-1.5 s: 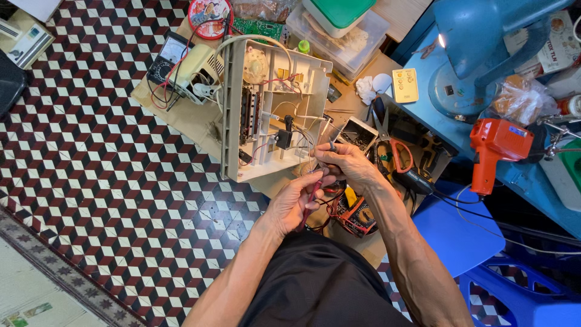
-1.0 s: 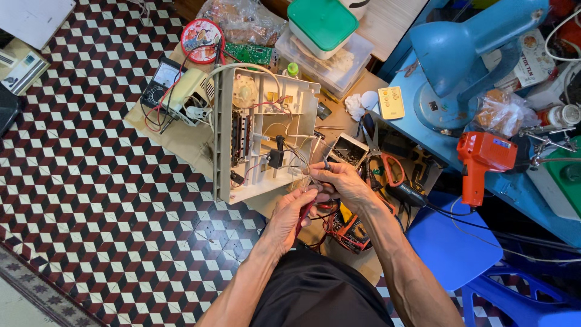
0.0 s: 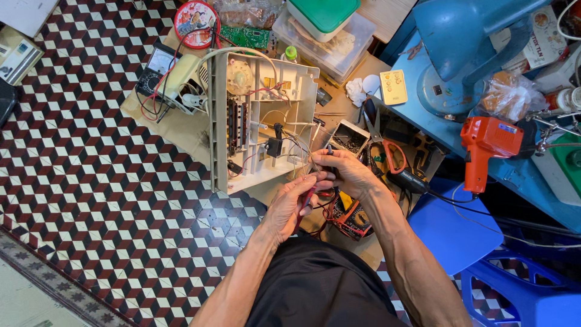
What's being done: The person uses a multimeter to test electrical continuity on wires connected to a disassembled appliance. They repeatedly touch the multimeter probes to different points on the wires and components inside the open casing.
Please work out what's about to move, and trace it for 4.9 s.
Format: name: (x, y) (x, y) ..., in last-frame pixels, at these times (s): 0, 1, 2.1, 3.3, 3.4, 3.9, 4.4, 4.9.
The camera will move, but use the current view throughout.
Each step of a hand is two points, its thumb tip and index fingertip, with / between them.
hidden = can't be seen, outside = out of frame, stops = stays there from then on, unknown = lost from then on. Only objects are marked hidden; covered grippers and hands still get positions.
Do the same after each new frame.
red multimeter probe: (307, 197) (302, 199) (297, 191) (292, 189) stops
black multimeter probe: (330, 158) (332, 165) (318, 172) (308, 170) stops
left hand: (310, 177)/(323, 177) (310, 177)/(318, 175) (309, 178)/(317, 180) (305, 176)/(313, 179) (304, 175)/(312, 179) (303, 175)/(311, 176) stops
right hand: (317, 156)/(320, 160) (325, 152)/(320, 157) (326, 163)/(316, 154) (316, 163)/(310, 154) (316, 163)/(309, 153) (309, 160)/(306, 152) stops

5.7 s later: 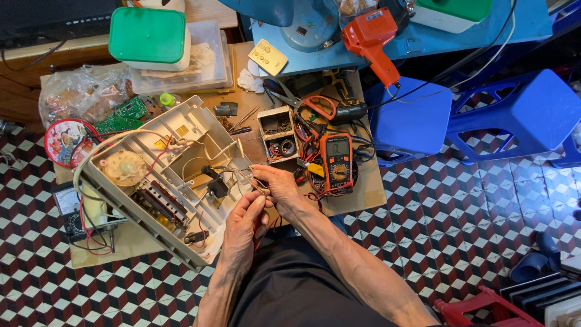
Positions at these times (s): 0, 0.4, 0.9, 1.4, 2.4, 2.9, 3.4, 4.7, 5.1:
red multimeter probe: (259, 216) (258, 217) (255, 219) (259, 219) (263, 219) (260, 218) (260, 218) (259, 231) (260, 232)
black multimeter probe: (263, 183) (264, 182) (307, 195) (266, 184) (269, 185) (267, 185) (266, 185) (274, 184) (276, 183)
thin appliance wires: (242, 175) (241, 174) (242, 179) (246, 178) (248, 179) (244, 179) (245, 179) (249, 190) (250, 190)
left hand: (258, 198)/(267, 194) (257, 198)/(266, 195) (256, 199)/(264, 193) (261, 198)/(270, 194) (263, 199)/(272, 194) (259, 198)/(269, 193) (260, 198)/(270, 193) (256, 215)/(263, 208) (260, 218)/(265, 209)
right hand: (258, 172)/(251, 167) (261, 170)/(255, 162) (303, 184)/(296, 177) (265, 175)/(256, 167) (264, 173)/(255, 164) (262, 174)/(252, 164) (262, 174)/(254, 165) (266, 176)/(255, 170) (268, 174)/(256, 171)

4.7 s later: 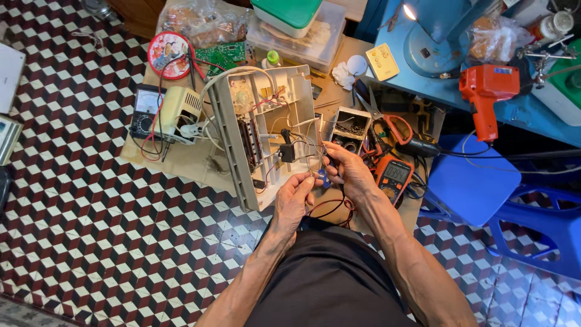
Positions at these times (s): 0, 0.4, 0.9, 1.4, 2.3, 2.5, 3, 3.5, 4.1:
red multimeter probe: (304, 194) (306, 196) (310, 195) (309, 194) (304, 187) (295, 184) (303, 185) (299, 176) (285, 163)
black multimeter probe: (332, 162) (334, 162) (334, 161) (340, 161) (342, 164) (344, 144) (333, 152) (331, 142) (329, 144)
thin appliance wires: (310, 155) (312, 156) (313, 155) (314, 156) (323, 151) (320, 149) (319, 142) (312, 144) (305, 136)
left hand: (310, 179)/(316, 177) (313, 183)/(318, 179) (318, 182)/(322, 178) (320, 182)/(321, 178) (316, 179)/(316, 176) (310, 174)/(313, 172) (309, 166)/(314, 164) (294, 156)/(300, 151) (299, 144)/(300, 143)
right hand: (331, 151)/(320, 142) (333, 150)/(320, 143) (333, 150)/(321, 143) (340, 147)/(332, 151) (333, 166)/(324, 163) (338, 144)/(324, 145) (318, 158)/(313, 149) (314, 148)/(311, 144) (312, 146)/(309, 143)

